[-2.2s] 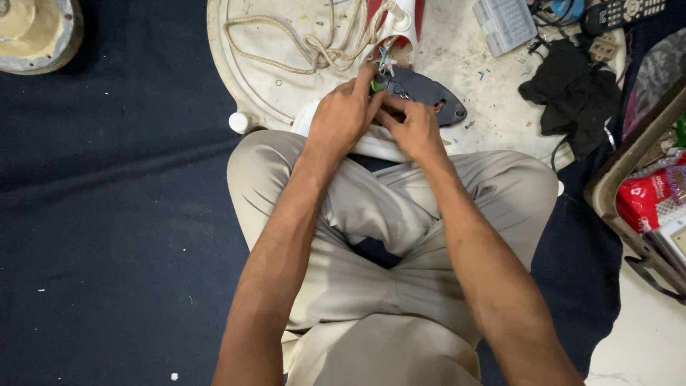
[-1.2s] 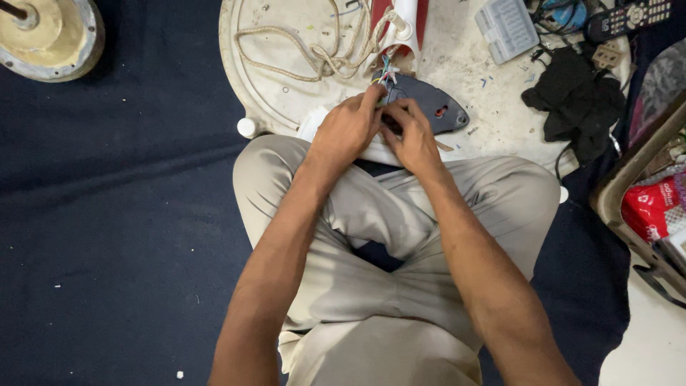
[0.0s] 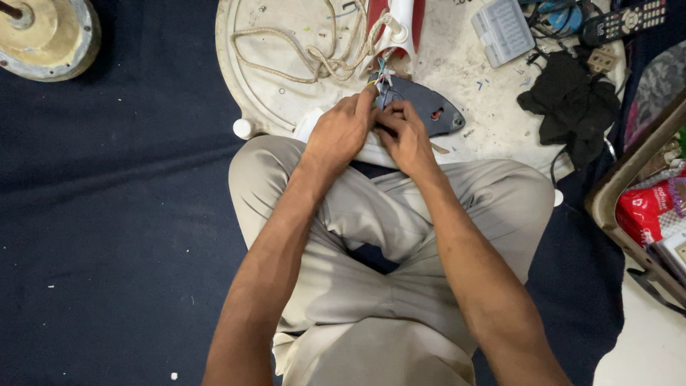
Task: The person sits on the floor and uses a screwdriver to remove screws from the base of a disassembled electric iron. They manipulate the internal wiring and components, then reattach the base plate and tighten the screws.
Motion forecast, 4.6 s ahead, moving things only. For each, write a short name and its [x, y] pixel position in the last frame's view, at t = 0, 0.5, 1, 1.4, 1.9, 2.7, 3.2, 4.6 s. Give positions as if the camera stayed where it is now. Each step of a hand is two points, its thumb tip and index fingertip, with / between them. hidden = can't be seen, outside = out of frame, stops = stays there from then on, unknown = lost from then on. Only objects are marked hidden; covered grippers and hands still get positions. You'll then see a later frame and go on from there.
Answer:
green-handled screwdriver: [371, 106] [372, 106] [371, 104] [371, 102] [366, 102] [360, 99] [356, 97] [364, 99]
left hand: [374, 112]/[371, 92] [377, 111]/[366, 99] [364, 120]/[370, 98] [365, 114]/[367, 95] [363, 110]/[359, 98] [365, 110]/[363, 98] [360, 100]/[350, 85] [365, 106]/[358, 91]

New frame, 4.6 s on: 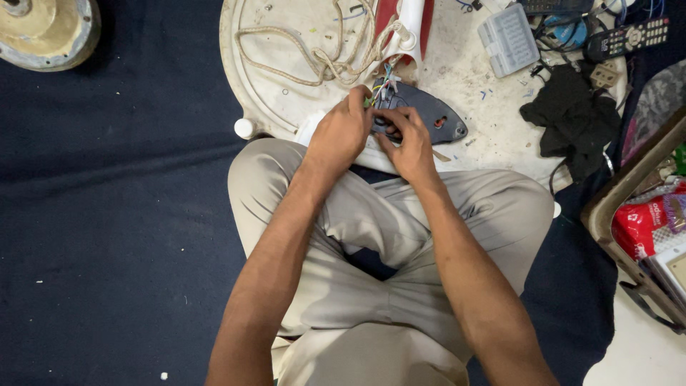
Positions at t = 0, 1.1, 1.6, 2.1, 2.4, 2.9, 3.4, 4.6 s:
left hand: [369, 111]/[362, 96] [388, 133]/[386, 127] [387, 135]/[385, 127] [383, 133]/[380, 130] [376, 137]/[373, 136] [377, 143]/[380, 136] [375, 148]/[377, 137] [386, 146]/[381, 125]
right hand: [378, 138]/[379, 112] [380, 139]/[386, 128] [381, 135]/[388, 118] stops

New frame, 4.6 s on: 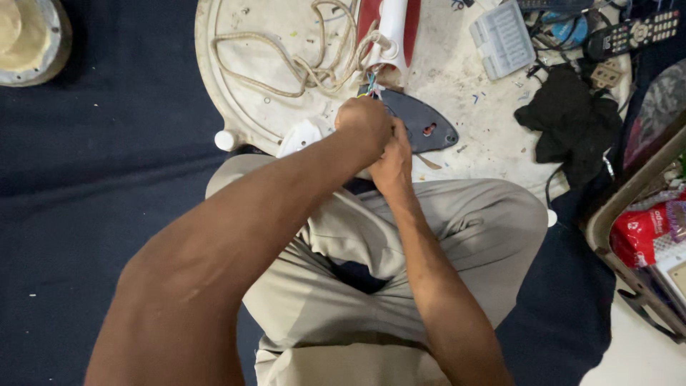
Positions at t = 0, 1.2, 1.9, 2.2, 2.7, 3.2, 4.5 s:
left hand: [373, 154]/[369, 131] [369, 153]/[371, 146] [370, 147]/[372, 136] [374, 140]/[373, 130] [372, 152]/[371, 146] [367, 138]/[367, 134] [377, 143]/[375, 131]
right hand: [361, 145]/[370, 127] [359, 151]/[370, 127] [356, 143]/[366, 121] [360, 136]/[370, 117] [354, 147]/[378, 114] [362, 142]/[370, 120] [357, 146]/[374, 115]

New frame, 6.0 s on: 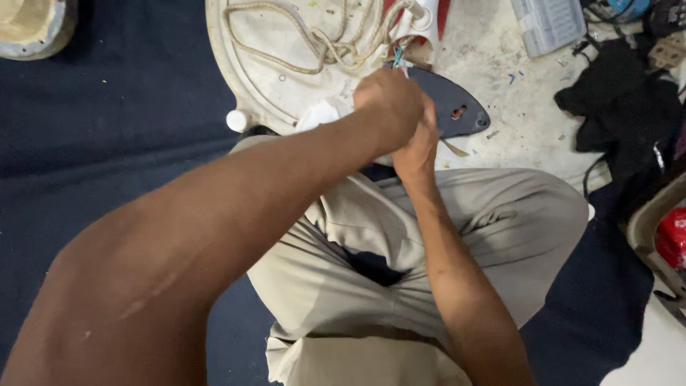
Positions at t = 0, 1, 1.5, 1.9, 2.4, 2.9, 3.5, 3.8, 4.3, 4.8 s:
left hand: [395, 133]/[395, 113] [401, 119]/[400, 110] [392, 115]/[386, 105] [395, 119]/[390, 115] [387, 123]/[385, 121] [386, 119]/[376, 108] [394, 125]/[390, 115] [376, 122]/[368, 115] [392, 114]/[392, 101] [385, 128]/[376, 114]
right hand: [385, 117]/[405, 89] [383, 123]/[406, 94] [380, 124]/[396, 97] [373, 132]/[397, 98] [383, 127]/[394, 101] [380, 125]/[393, 110] [380, 123]/[394, 107] [380, 125]/[394, 103] [383, 123]/[396, 100] [382, 125]/[394, 109]

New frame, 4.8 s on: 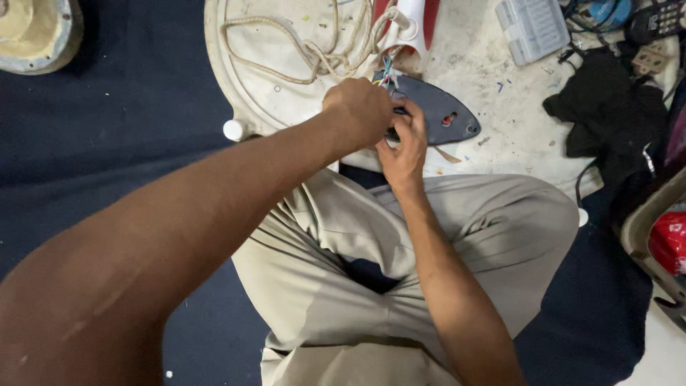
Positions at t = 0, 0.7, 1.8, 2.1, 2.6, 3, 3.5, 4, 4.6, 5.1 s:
left hand: [378, 134]/[369, 122] [371, 125]/[368, 119] [399, 131]/[396, 126] [385, 124]/[383, 118] [369, 128]/[367, 115] [386, 133]/[383, 128] [382, 130]/[383, 123] [370, 142]/[381, 123] [382, 130]/[382, 122] [366, 149]/[378, 134]

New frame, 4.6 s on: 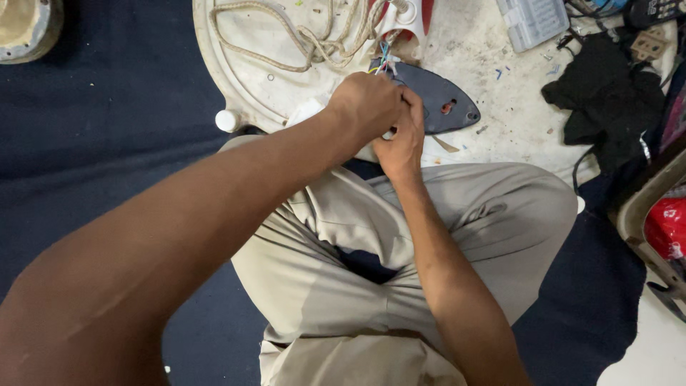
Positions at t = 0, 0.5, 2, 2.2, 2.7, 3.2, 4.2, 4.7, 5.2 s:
green-handled screwdriver: hidden hidden [356, 122] [413, 119] [427, 117] [424, 118] [435, 127] [444, 121] [437, 102]
small metal screw: hidden hidden hidden hidden hidden hidden [400, 100] [416, 110] hidden
left hand: [379, 119]/[380, 111] [364, 138]/[376, 124] [369, 107]/[358, 106] [364, 101]/[373, 113] [364, 110]/[365, 103] [376, 111]/[370, 104] [394, 107]/[398, 88] [414, 107]/[422, 98] [495, 134]/[499, 129]
right hand: [370, 125]/[386, 98] [366, 122]/[389, 94] [377, 119]/[396, 88] [394, 108]/[396, 97] [399, 107]/[398, 100] [396, 109]/[396, 100] [406, 111]/[409, 100] [412, 116]/[411, 108] [405, 117]/[400, 127]

